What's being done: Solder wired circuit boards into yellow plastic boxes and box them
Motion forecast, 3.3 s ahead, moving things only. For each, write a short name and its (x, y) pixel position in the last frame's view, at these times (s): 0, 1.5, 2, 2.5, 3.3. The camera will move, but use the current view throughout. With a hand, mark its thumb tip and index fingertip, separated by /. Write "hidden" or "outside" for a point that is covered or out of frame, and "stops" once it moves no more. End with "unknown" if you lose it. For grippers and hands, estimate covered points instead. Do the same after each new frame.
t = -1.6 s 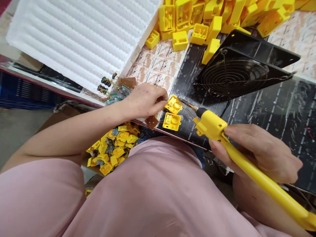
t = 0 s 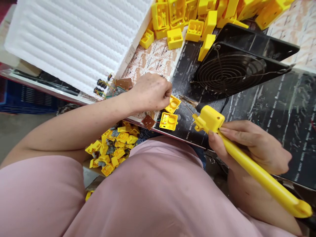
yellow soldering gun: (235, 151) (252, 154) (255, 146) (237, 150) (187, 84)
yellow plastic box: hidden (193, 28) (183, 65) (177, 92) (174, 95)
handful of yellow plastic boxes: hidden hidden (160, 77) (159, 89) (156, 100)
left hand: (165, 97)/(164, 98) (184, 36)/(186, 9) (176, 66)/(175, 57) (153, 94)/(158, 87) (155, 100)/(153, 92)
right hand: (209, 131)/(217, 135) (228, 133)/(242, 129) (230, 128)/(254, 122) (205, 140)/(204, 126) (176, 98)/(170, 90)

